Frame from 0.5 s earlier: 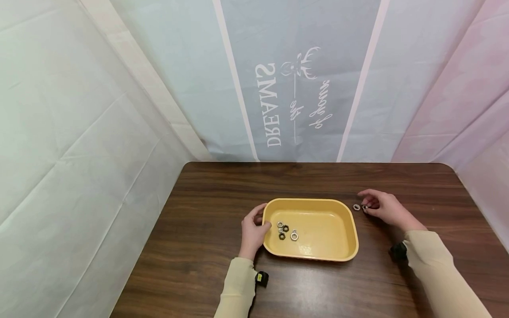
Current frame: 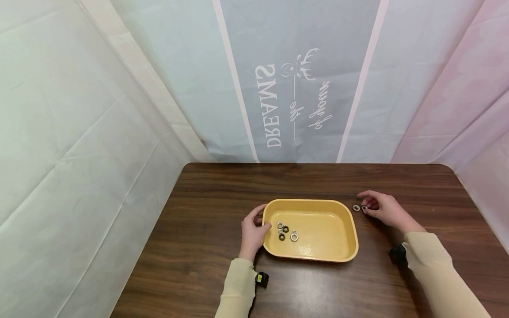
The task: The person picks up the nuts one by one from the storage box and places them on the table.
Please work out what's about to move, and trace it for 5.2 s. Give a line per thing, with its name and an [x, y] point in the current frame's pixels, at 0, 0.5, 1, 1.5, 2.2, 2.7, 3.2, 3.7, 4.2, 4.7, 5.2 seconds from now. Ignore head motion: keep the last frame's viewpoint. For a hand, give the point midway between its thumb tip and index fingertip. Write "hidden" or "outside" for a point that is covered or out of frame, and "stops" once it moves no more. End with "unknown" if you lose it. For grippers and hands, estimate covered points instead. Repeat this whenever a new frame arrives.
right hand: [369, 206] [370, 207] [372, 206] [368, 206] [352, 208] [341, 208] [325, 213] [312, 210] [299, 212] [295, 216] [296, 224]

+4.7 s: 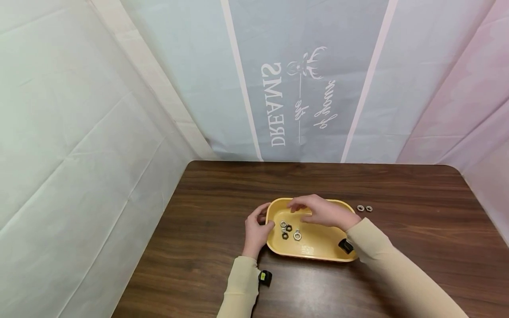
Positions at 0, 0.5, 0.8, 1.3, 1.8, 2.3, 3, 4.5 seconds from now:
right hand: [299, 215] [300, 223] [299, 227] [300, 228] [300, 229] [300, 229] [299, 227] [299, 225]

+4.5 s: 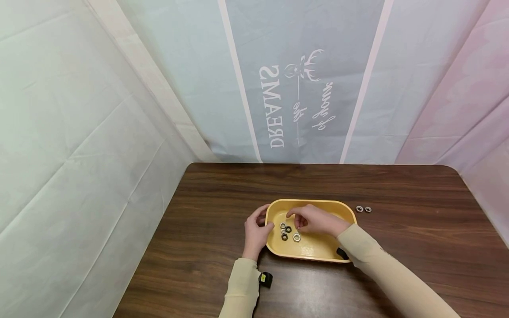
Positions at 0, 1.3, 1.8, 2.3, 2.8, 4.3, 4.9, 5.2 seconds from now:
small silver nut: [298, 230] [300, 222] [304, 217] [308, 213] [316, 207] [364, 200] [377, 206] [379, 207]
right hand: [298, 226] [301, 217] [304, 213] [308, 208] [318, 202] [368, 196] [383, 201] [385, 203]

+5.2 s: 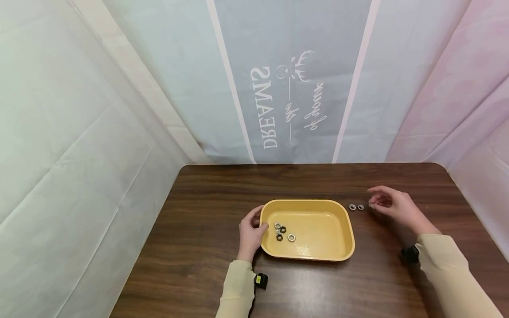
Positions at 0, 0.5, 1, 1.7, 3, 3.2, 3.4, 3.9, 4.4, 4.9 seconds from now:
right hand: [377, 200] [373, 203] [374, 204] [376, 206] [372, 211] [370, 211] [367, 210] [359, 212] [348, 215] [335, 215]

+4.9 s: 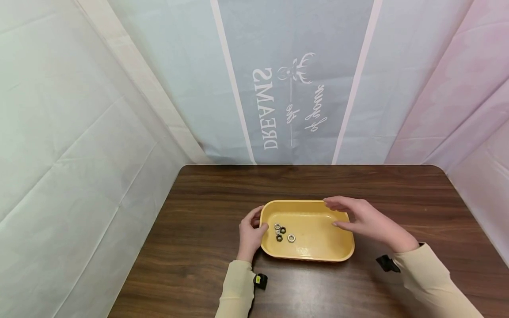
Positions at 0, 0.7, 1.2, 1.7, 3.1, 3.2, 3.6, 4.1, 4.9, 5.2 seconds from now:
right hand: [335, 216] [320, 214] [310, 209] [298, 209] [289, 228] [289, 230] [289, 233] [289, 234] [293, 237] [293, 237]

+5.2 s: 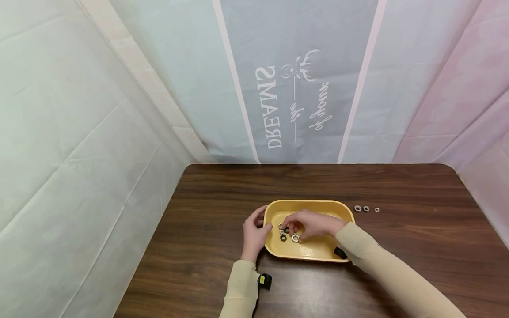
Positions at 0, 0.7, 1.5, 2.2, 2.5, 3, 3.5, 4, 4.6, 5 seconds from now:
large silver nut: [295, 238] [295, 238] [296, 233] [298, 228] [300, 224] [304, 219] [312, 213] [322, 210] [345, 207] [359, 211]
right hand: [297, 237] [296, 237] [296, 234] [298, 230] [300, 225] [304, 219] [312, 213] [322, 208] [346, 205] [361, 210]

